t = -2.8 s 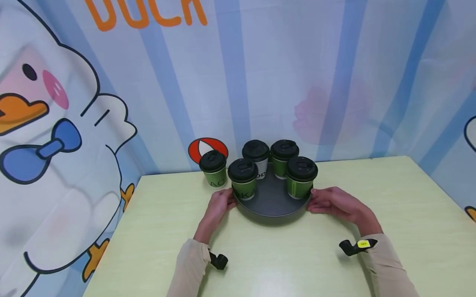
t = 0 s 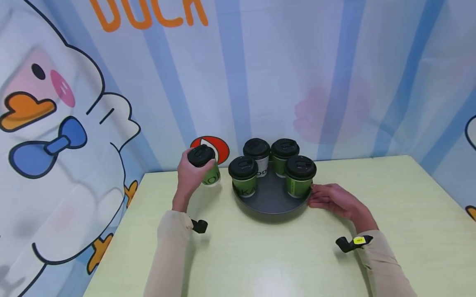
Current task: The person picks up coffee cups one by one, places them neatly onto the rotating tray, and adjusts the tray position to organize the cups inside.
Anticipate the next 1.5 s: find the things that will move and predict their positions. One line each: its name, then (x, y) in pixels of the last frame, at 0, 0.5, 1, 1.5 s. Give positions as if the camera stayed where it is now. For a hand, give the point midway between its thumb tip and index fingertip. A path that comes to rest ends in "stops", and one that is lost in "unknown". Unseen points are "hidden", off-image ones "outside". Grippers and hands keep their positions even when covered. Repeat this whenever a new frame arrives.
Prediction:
green coffee cup with black lid: (205, 164) (214, 155) (253, 168) (273, 188)
left hand: (207, 154) (215, 145) (254, 156) (273, 175)

